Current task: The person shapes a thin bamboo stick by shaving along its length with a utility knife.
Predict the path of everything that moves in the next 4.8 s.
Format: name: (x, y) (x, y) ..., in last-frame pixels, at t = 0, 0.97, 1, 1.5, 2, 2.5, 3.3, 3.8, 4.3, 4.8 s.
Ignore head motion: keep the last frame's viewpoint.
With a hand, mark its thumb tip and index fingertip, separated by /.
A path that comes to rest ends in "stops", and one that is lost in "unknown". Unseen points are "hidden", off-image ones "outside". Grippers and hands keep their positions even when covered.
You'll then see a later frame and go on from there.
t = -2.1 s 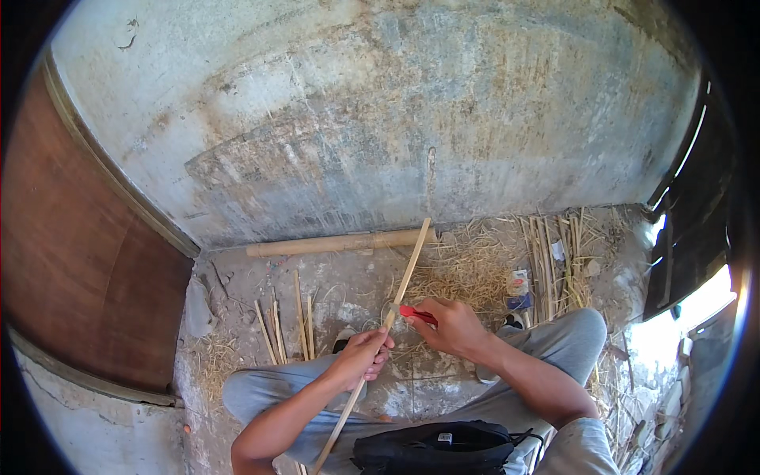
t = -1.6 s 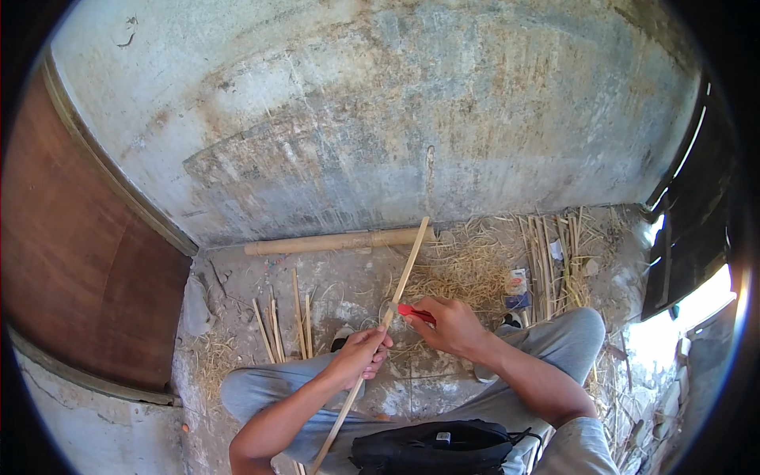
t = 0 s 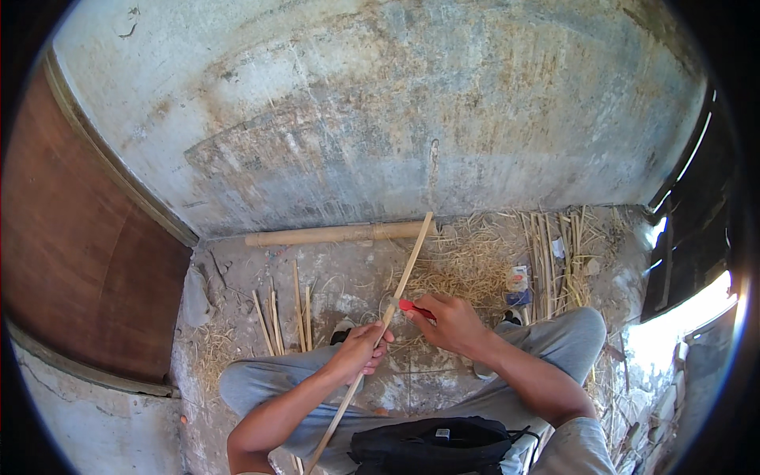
red utility knife: (417, 310) (415, 301) (416, 301) (445, 271) (477, 244) (486, 241) (414, 315) (410, 311) (413, 307) (466, 253)
left hand: (381, 322)/(389, 340) (379, 318)/(382, 338) (379, 318)/(382, 339) (385, 331)/(384, 352) (387, 333)/(384, 356) (378, 327)/(380, 350) (376, 313)/(383, 334) (377, 313)/(382, 333) (379, 311)/(381, 331) (391, 332)/(387, 351)
right hand: (413, 316)/(422, 310) (413, 307)/(421, 301) (413, 306)/(421, 300) (441, 271)/(447, 269) (474, 243)/(484, 245) (479, 243)/(486, 245) (409, 320)/(416, 313) (407, 317)/(414, 311) (410, 311)/(416, 306) (462, 253)/(471, 253)

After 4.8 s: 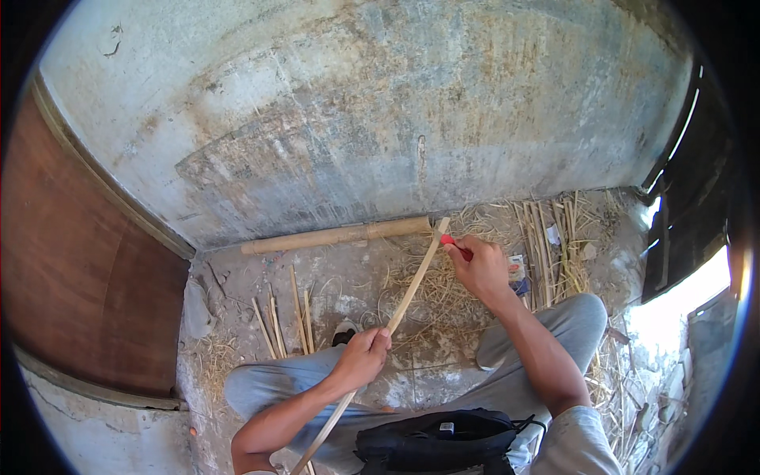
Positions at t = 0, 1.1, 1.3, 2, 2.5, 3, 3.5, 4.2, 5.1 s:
thin bamboo stick: (392, 325) (379, 317) (379, 318) (378, 318) (380, 325) (377, 311) stops
red utility knife: (456, 246) (408, 306) (407, 307) (409, 294) (481, 231) (426, 278) (422, 282) (404, 303) (405, 299)
left hand: (387, 330)/(385, 349) (372, 315)/(380, 337) (374, 317)/(379, 338) (374, 320)/(378, 341) (373, 325)/(374, 349) (378, 317)/(378, 321) (374, 315)/(382, 318) (364, 309)/(380, 322) (368, 313)/(381, 329)
right hand: (452, 246)/(461, 246) (407, 309)/(413, 303) (406, 312)/(411, 306) (409, 297)/(415, 292) (475, 233)/(483, 232) (420, 281)/(429, 275) (417, 286)/(426, 278) (400, 309)/(405, 301) (403, 304)/(410, 300)

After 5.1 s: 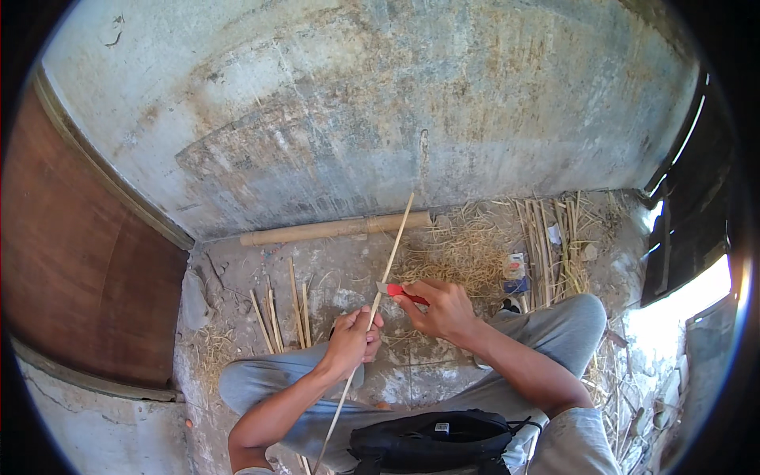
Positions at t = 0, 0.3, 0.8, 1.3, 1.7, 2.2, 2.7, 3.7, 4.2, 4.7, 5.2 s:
thin bamboo stick: (374, 309) (375, 310) (385, 324) (371, 315) (375, 305) (377, 315) (379, 314) (384, 325) (366, 313) (370, 306) (378, 311)
red utility knife: (405, 294) (405, 294) (437, 257) (483, 222) (409, 296) (415, 282) (418, 277) (444, 247) (438, 261) (439, 261) (444, 267)
left hand: (367, 308)/(379, 325) (368, 308)/(380, 325) (377, 326)/(385, 345) (365, 316)/(374, 336) (366, 306)/(377, 323) (370, 312)/(381, 331) (370, 316)/(380, 335) (375, 328)/(382, 350) (358, 308)/(375, 331) (363, 304)/(384, 327) (370, 304)/(395, 327)
right hand: (402, 299)/(410, 295) (401, 300)/(410, 294) (433, 256)/(440, 254) (477, 224)/(485, 229) (403, 299)/(412, 294) (409, 288)/(417, 283) (413, 279)/(422, 276) (442, 247)/(447, 246) (436, 265)/(446, 260) (435, 267)/(446, 261) (418, 267)/(417, 267)

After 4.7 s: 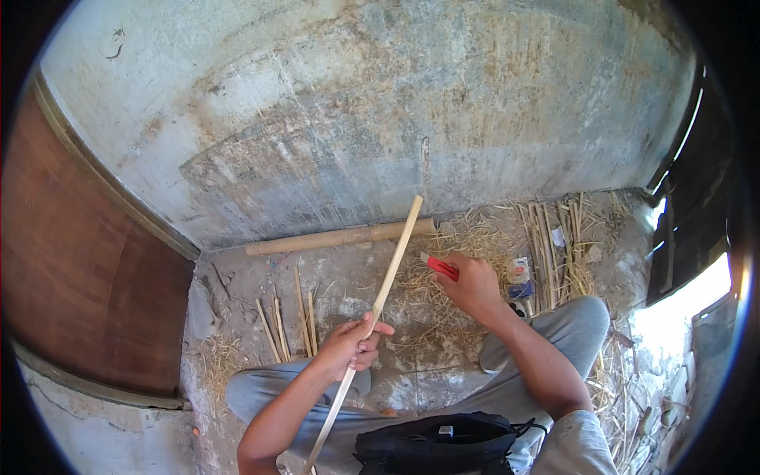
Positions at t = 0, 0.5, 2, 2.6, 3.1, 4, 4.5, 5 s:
thin bamboo stick: (375, 313) (383, 319) (396, 320) (393, 319) (393, 321) (381, 320) stops
red utility knife: (443, 268) (448, 274) (444, 275) (441, 279) (444, 278) (431, 275) (408, 306) (408, 305)
left hand: (368, 312)/(389, 335) (374, 312)/(400, 334) (392, 331)/(398, 321) (389, 326)/(397, 322) (391, 329)/(397, 324) (387, 329)/(389, 315) (387, 326)/(388, 330) (385, 334)/(379, 334)
right hand: (439, 275)/(449, 268) (421, 274)/(421, 275) (417, 276)/(419, 277) (415, 281)/(416, 278) (424, 272)/(417, 269) (422, 279)/(425, 264) (404, 314)/(409, 298) (403, 313)/(411, 298)

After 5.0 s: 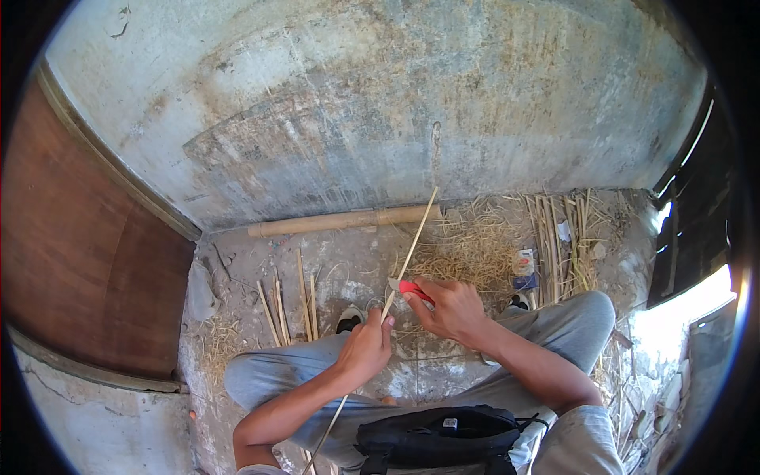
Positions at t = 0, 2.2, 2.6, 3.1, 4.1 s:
thin bamboo stick: (386, 309) (385, 309) (399, 329) (391, 311) (387, 307)
red utility knife: (416, 291) (423, 276) (495, 221) (457, 246) (417, 296)
left hand: (391, 320)/(384, 320) (387, 323)/(382, 321) (396, 348)/(393, 343) (387, 314)/(395, 318) (381, 307)/(390, 326)
right hand: (410, 299)/(418, 284) (415, 282)/(427, 277) (486, 217)/(491, 223) (445, 244)/(450, 247) (409, 302)/(417, 296)

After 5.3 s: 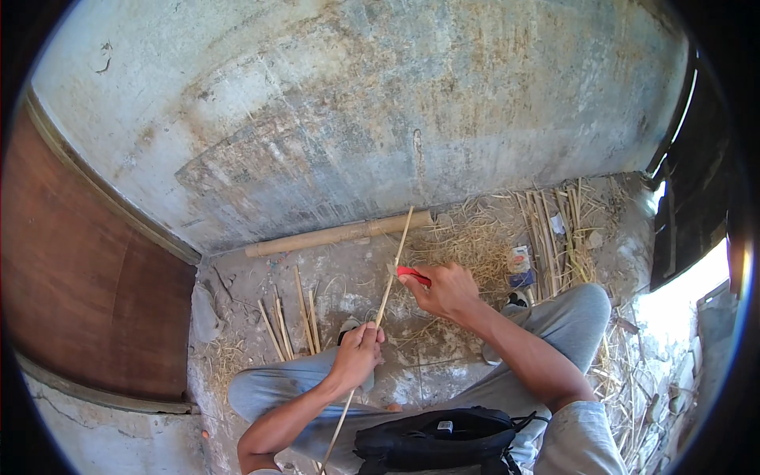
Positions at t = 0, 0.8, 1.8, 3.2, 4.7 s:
red utility knife: (414, 275) (461, 234) (443, 248) (418, 280) (419, 272)
left hand: (372, 323)/(381, 342) (365, 327)/(371, 347) (372, 312)/(392, 326) (372, 316)/(389, 331) (372, 325)/(383, 339)
right hand: (405, 279)/(417, 275) (460, 230)/(470, 244) (434, 248)/(438, 252) (408, 284)/(419, 282) (412, 275)/(422, 272)

